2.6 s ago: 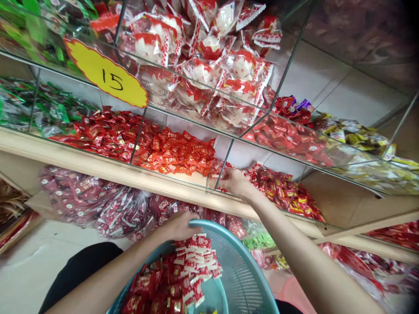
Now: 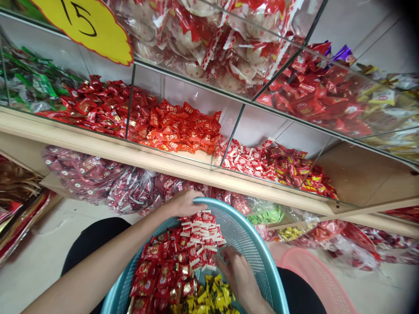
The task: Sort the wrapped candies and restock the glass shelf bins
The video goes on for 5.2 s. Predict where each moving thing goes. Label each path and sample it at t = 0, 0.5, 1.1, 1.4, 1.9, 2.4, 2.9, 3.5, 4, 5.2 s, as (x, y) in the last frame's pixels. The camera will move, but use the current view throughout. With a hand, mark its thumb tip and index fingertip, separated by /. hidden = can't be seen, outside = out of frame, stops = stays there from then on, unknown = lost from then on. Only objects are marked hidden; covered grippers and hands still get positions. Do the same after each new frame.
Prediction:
teal plastic basket: (198, 275) (197, 276) (197, 276) (197, 277) (197, 278) (196, 277) (195, 263) (203, 247) (204, 245) (203, 254)
right hand: (217, 258)/(219, 258) (211, 264)/(199, 248) (219, 264)/(218, 258) (213, 259)/(219, 264) (212, 253)/(219, 260) (211, 256)/(215, 259) (234, 239)/(234, 244) (239, 161)/(240, 153) (247, 150)/(247, 150) (237, 158)/(243, 157)

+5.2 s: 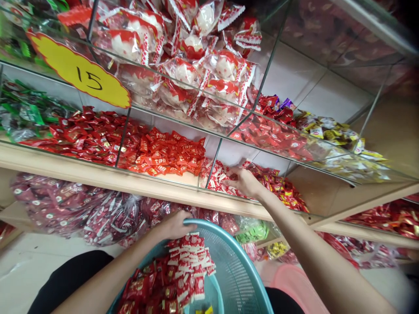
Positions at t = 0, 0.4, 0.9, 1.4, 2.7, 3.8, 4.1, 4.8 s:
teal plastic basket: (193, 284) (184, 309) (186, 309) (186, 313) outside stops
red and white wrapped candy: hidden (230, 241) (211, 285) (197, 286) hidden hidden hidden hidden
right hand: (222, 180)/(227, 178) (231, 242)/(229, 237) (210, 276)/(214, 286) (196, 278)/(202, 281) (192, 289)/(189, 285) (188, 295)/(183, 297) (199, 284)/(198, 289) (198, 284)/(210, 294)

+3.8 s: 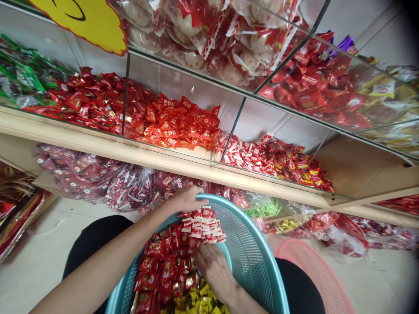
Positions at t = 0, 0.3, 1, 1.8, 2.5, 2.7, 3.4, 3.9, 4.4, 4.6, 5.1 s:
right hand: (199, 256)/(195, 257) (209, 249)/(208, 252) (209, 248)/(220, 257) (208, 265)/(197, 241) (203, 265)/(198, 251) (209, 261)/(202, 245) (206, 261)/(198, 244) (207, 260)/(198, 245) (220, 259)/(211, 243) (211, 253)/(204, 245) (209, 248)/(203, 244)

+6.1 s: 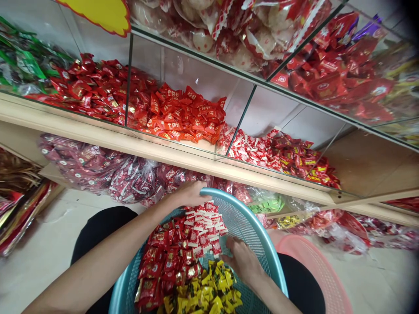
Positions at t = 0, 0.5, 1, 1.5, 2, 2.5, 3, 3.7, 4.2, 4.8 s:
teal plastic basket: (201, 268) (200, 268) (200, 267) (202, 255) (206, 248) (207, 241) (207, 240) (204, 254) (198, 259) (199, 262)
red and white wrapped candy: hidden hidden hidden hidden hidden hidden hidden hidden (244, 209) (222, 241)
right hand: (227, 255)/(226, 248) (218, 247)/(220, 251) (211, 247)/(217, 250) (241, 225)/(234, 221) (266, 157)/(258, 148) (266, 160)/(256, 148) (252, 150)/(254, 152) (251, 153)/(251, 148) (248, 215)/(248, 210) (225, 243)/(226, 237)

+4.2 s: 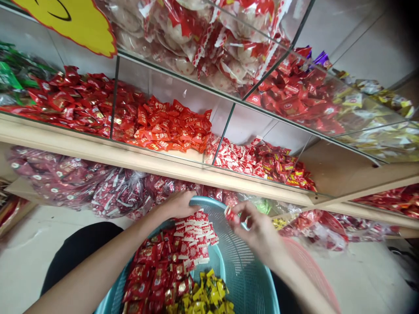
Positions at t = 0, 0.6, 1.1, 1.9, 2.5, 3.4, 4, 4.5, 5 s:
teal plastic basket: (189, 274) (189, 277) (190, 277) (190, 277) (189, 277) (197, 262) (200, 248) (213, 227) (218, 219)
red and white wrapped candy: (232, 217) (213, 251) (214, 253) (213, 254) (215, 254) hidden hidden hidden hidden
left hand: (199, 207)/(195, 205) (200, 207)/(193, 205) (200, 208)/(193, 207) (199, 208)/(194, 205) (199, 208)/(193, 205) (198, 207)/(195, 203) (197, 206)/(195, 201) (197, 204)/(196, 196) (197, 204)/(197, 195)
right hand: (235, 223)/(236, 218) (217, 253)/(217, 247) (217, 255)/(220, 251) (215, 256)/(220, 253) (217, 254)/(225, 255) (248, 201)/(249, 206) (259, 175)/(256, 170) (262, 175)/(256, 172) (262, 174)/(263, 166)

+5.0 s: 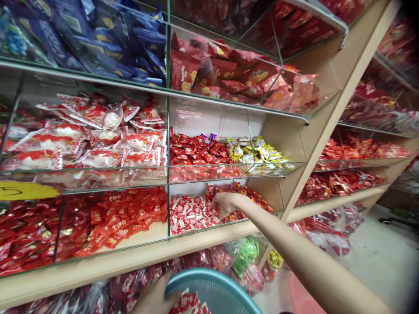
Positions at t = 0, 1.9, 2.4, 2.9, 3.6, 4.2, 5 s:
teal plastic basket: (206, 298) outside outside outside outside outside outside
left hand: (177, 290)/(178, 275) (177, 295)/(177, 283) (176, 296)/(177, 282) (177, 296)/(178, 280) (177, 296)/(176, 278) (177, 296)/(177, 282) (178, 296)/(177, 277)
right hand: (219, 224)/(218, 215) (205, 224)/(200, 212) (203, 223)/(202, 208) (208, 221)/(205, 211) (203, 210)/(205, 215) (205, 212)/(208, 213) (206, 224)/(203, 210)

